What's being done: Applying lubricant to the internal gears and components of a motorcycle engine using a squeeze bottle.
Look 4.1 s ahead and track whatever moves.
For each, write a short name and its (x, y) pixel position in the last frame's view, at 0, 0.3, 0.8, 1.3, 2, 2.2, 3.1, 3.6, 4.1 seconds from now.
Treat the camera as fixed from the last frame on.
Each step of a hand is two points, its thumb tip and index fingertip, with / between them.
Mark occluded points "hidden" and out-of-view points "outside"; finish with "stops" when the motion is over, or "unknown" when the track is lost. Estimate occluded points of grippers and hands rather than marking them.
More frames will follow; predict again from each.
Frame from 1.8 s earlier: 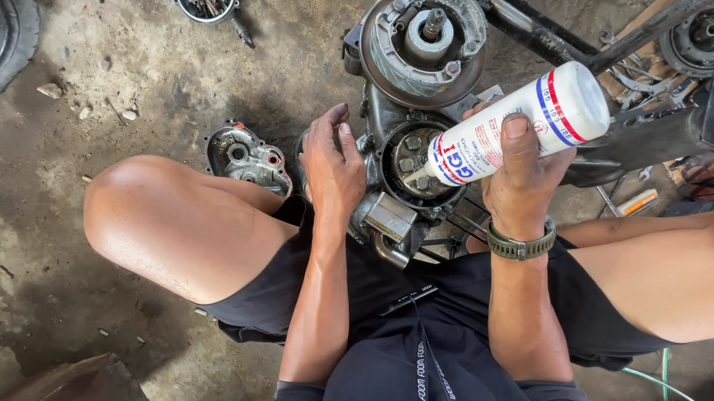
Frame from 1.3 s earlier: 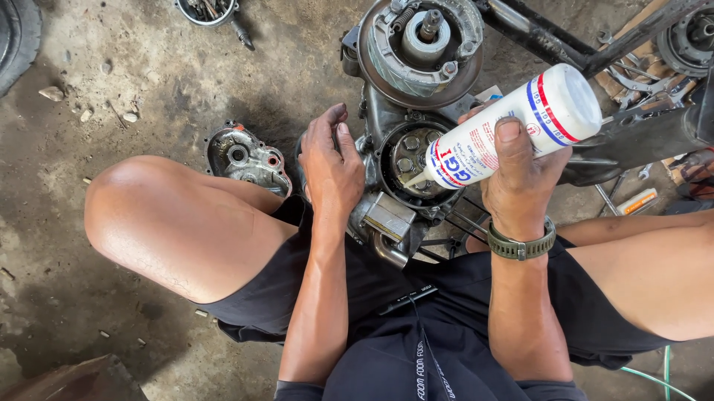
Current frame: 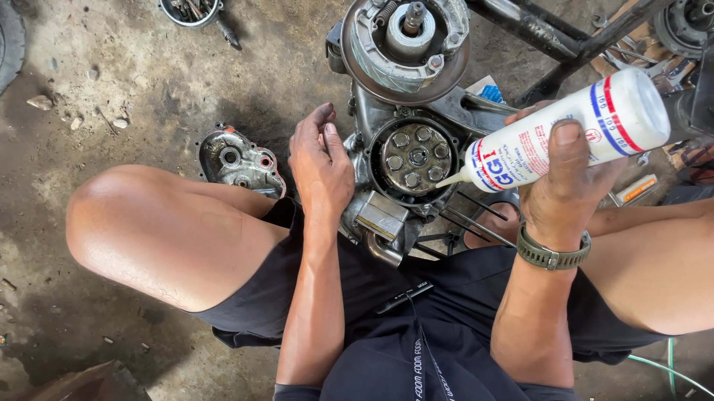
white GGI lubricant squeeze bottle: (561, 135) (550, 137) (502, 111) (506, 97) (488, 97) (505, 93) (564, 98) (578, 100) (587, 102)
right hand: (563, 132)/(583, 98) (548, 135)/(562, 101) (503, 109)/(520, 72) (512, 85)/(528, 58) (486, 90)/(509, 58) (509, 81)/(526, 56) (574, 83)/(589, 63) (592, 87)/(607, 63) (602, 91)/(621, 63)

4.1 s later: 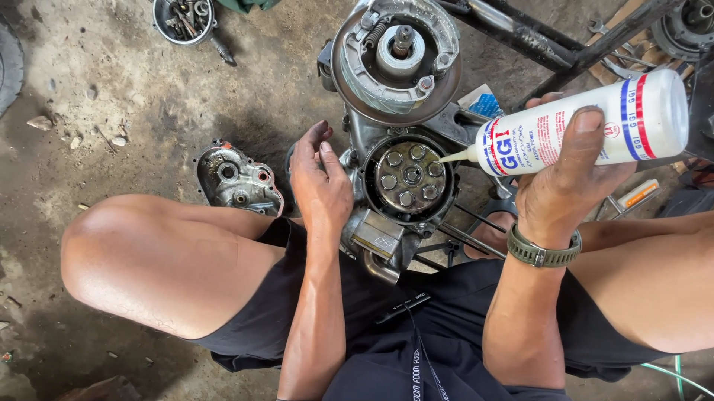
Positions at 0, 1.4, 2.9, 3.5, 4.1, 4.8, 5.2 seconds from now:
white GGI lubricant squeeze bottle: (576, 128) (528, 159) (488, 146) (499, 127) (491, 129) (563, 127) (587, 125)
left hand: (327, 151)/(324, 126) (321, 149)/(318, 124) (317, 149)/(313, 125) (315, 150)/(310, 125) (313, 149)/(308, 124) (313, 147)/(307, 122) (307, 135)/(305, 116)
right hand: (590, 120)/(608, 89) (524, 160)/(559, 109) (477, 154)/(512, 100) (499, 128)/(512, 90) (482, 129)/(519, 86) (607, 129)/(593, 83) (672, 137)/(637, 98)

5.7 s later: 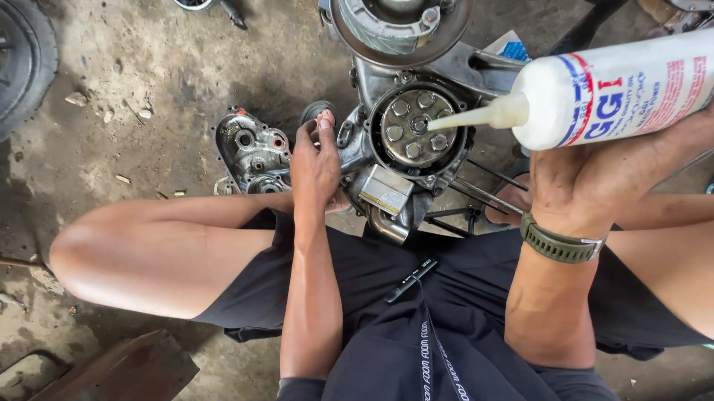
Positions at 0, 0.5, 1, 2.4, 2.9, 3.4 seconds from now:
white GGI lubricant squeeze bottle: (619, 90) (610, 87) (490, 92) (277, 78) (281, 88) (281, 88)
left hand: (324, 122)/(317, 126) (335, 124)/(321, 134) (450, 218)/(381, 79) (292, 73)/(254, 69) (280, 73)/(234, 92) (133, 122)/(148, 73)
right hand: outside/(668, 58) outside/(676, 50) (608, 110)/(516, 72) outside/(704, 79) outside outside

